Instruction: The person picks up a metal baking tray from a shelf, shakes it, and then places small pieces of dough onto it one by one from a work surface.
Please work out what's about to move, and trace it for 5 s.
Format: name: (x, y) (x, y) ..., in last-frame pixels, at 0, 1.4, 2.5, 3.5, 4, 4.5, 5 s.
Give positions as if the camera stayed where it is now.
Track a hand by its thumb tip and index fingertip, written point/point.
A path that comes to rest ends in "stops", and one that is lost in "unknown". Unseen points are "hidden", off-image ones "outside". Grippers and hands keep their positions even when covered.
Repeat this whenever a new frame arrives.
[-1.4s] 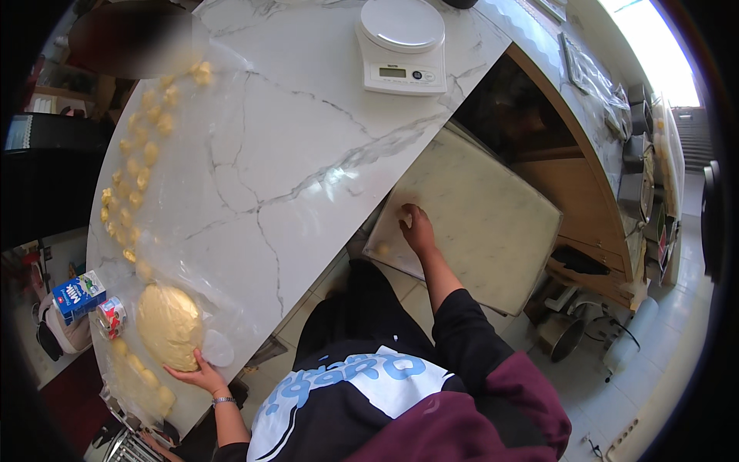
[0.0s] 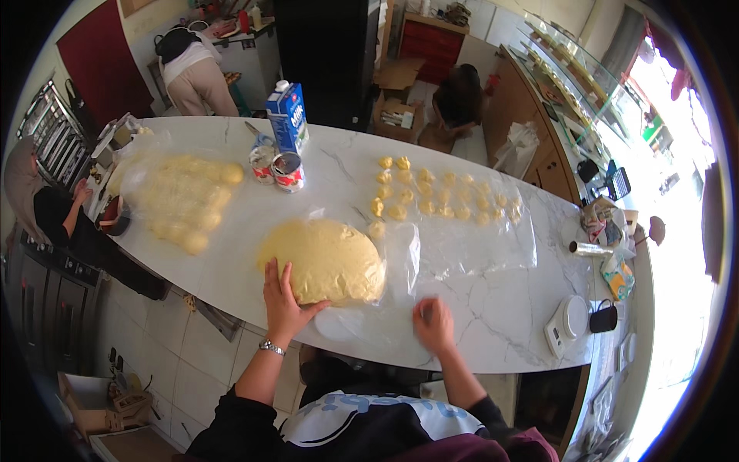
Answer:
small dough ball: (426, 314) (480, 309) (479, 386) stops
small dough ball: (515, 216) (515, 216) (515, 216) (515, 216) (515, 216) (466, 320) (462, 342)
left hand: (327, 304)/(288, 264) (320, 301)/(284, 261) (280, 278)/(254, 244) (291, 288)/(260, 252) (308, 302)/(272, 263) (313, 306)/(274, 265) (315, 304)/(278, 264)
right hand: (423, 316)/(431, 312) (462, 314)/(470, 308) (466, 387)/(478, 383) (465, 398)/(474, 397) (498, 234)/(514, 227) (457, 320)/(465, 317) (451, 331)/(459, 329)

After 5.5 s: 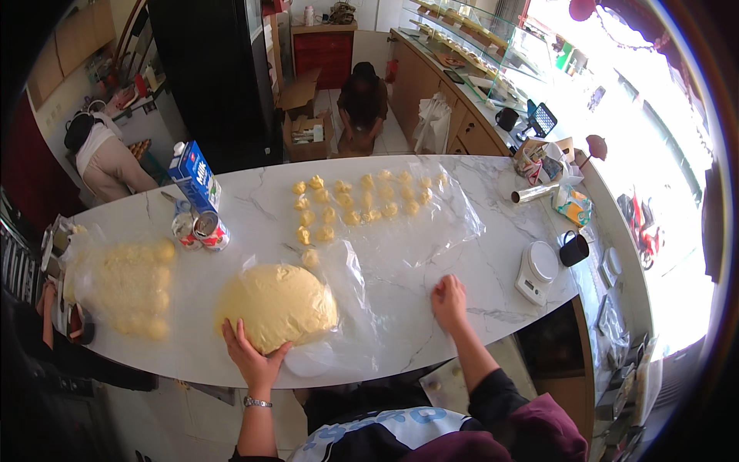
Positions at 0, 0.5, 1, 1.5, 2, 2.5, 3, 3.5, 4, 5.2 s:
small dough ball: (440, 295) (410, 308) (432, 328) (444, 301) (463, 316) (497, 346) hidden hidden hidden hidden
small dough ball: (426, 195) (426, 195) (426, 195) (426, 195) (426, 195) (426, 195) (426, 195) (425, 198) (428, 299) (432, 282)
left hand: (289, 346)/(238, 321) (287, 346)/(236, 323) (285, 348)/(235, 324) (288, 351)/(237, 324) (271, 342)/(228, 316) (234, 334)/(204, 313) (243, 341)/(211, 321) (275, 346)/(229, 322) (277, 341)/(232, 318) (282, 337)/(235, 315)
right hand: (431, 294)/(438, 292) (413, 309)/(420, 305) (427, 322)/(434, 318) (437, 304)/(442, 300) (453, 323)/(465, 304) (488, 348)/(496, 343) (484, 329)/(489, 321) (422, 205)/(422, 189) (411, 299)/(419, 290) (421, 287)/(427, 282)

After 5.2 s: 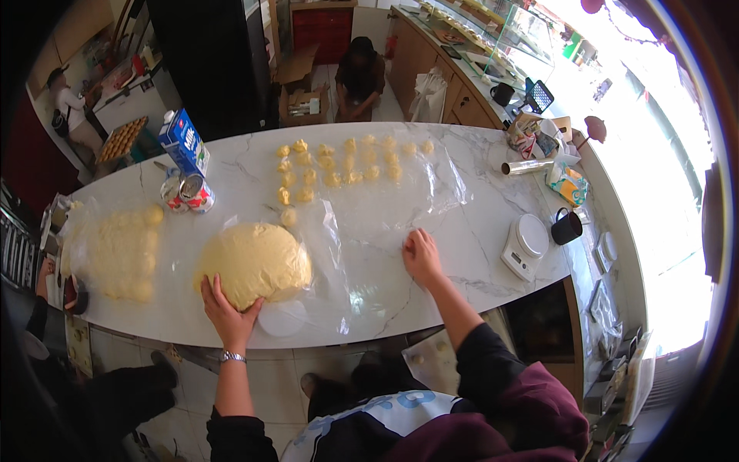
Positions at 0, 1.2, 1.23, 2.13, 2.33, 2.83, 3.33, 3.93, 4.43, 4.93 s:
small dough ball: (412, 247) (393, 278) (392, 286) (426, 378) stops
small dough ball: (427, 147) (427, 147) (427, 147) (427, 147) (427, 147) (427, 147) (432, 151) (367, 259) (365, 305) (410, 284)
left hand: (260, 299)/(215, 274) (256, 298)/(212, 275) (253, 299)/(210, 275) (245, 287)/(206, 263) (242, 290)/(204, 266) (251, 301)/(208, 276) (253, 310)/(206, 284) unknown
right hand: (402, 253)/(408, 248) (392, 277)/(398, 264) (388, 283)/(394, 268) (420, 382)/(430, 373) (433, 380)/(443, 373) (408, 218)/(418, 199) (425, 151)/(428, 142) (359, 266)/(367, 257) (362, 307)/(365, 302) (402, 285)/(406, 280)

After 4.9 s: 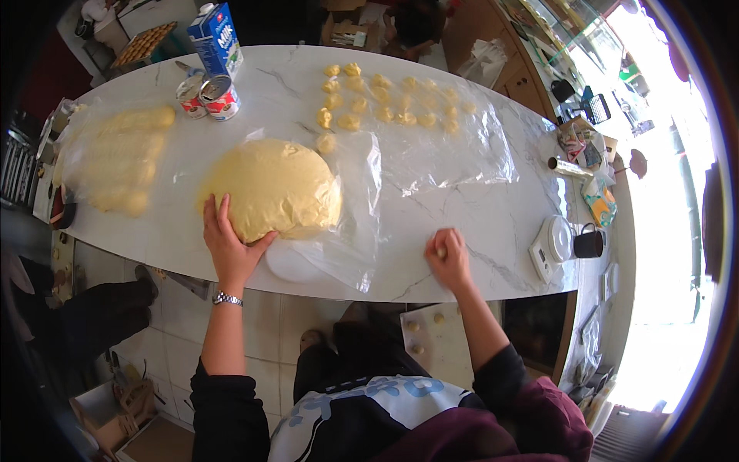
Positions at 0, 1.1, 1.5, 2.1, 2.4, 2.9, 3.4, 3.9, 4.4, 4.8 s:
small dough ball: (441, 251) (428, 250) (487, 323) (436, 339) stops
left hand: (270, 231)/(226, 195) (262, 232)/(218, 197) (239, 223)/(202, 192) (233, 217)/(199, 188) (246, 223)/(208, 191) (257, 230)/(212, 193) stops
right hand: (430, 249)/(437, 245) (421, 265)/(442, 237) (485, 325)/(489, 310) (431, 344)/(443, 337) (402, 322)/(403, 318) (347, 296)/(351, 286) (347, 301)/(350, 290) (350, 301)/(354, 290) (344, 300)/(347, 289) (339, 334)/(331, 326)

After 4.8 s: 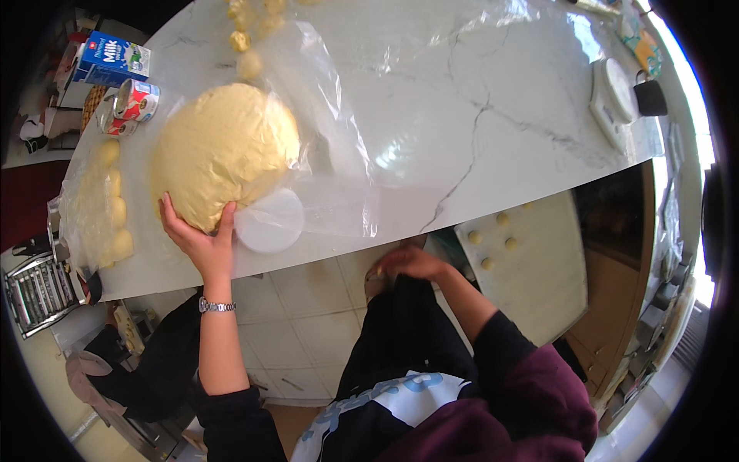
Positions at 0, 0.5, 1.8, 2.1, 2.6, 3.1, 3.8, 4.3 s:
small dough ball: outside outside outside outside (465, 143) (530, 152) (508, 149) (533, 116)
left hand: (231, 205)/(164, 194) (239, 196)/(173, 188) (246, 209)/(178, 199) (251, 200)/(183, 187) (244, 205)/(178, 194) (241, 199)/(175, 189) stops
right hand: (389, 275)/(378, 267) (483, 186)/(484, 169) (425, 26)/(437, 2) (467, 1)/outside (449, 148)/(457, 141) (509, 152)/(519, 145) (491, 141)/(507, 139) (528, 98)/(537, 101)

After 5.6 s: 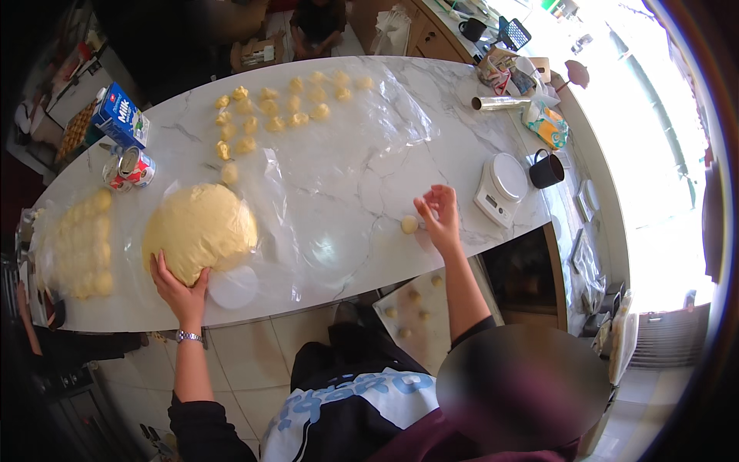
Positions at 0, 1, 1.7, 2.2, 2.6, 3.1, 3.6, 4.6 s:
small dough ball: (409, 224) (479, 282) hidden hidden hidden hidden (442, 298) (442, 298)
small dough ball: (365, 83) (365, 83) (365, 83) (365, 83) (373, 125) (370, 239) (411, 230) (392, 221)
clear plastic sheet: (326, 121) (326, 121) (326, 121) (311, 127) (310, 124) (318, 124) stops
right hand: (414, 203)/(432, 189) (481, 282)/(481, 266) (452, 274)/(453, 273) (346, 110)/(356, 91) (383, 122)/(386, 115) (361, 236)/(367, 229) (406, 232)/(413, 226) (388, 216)/(395, 214)

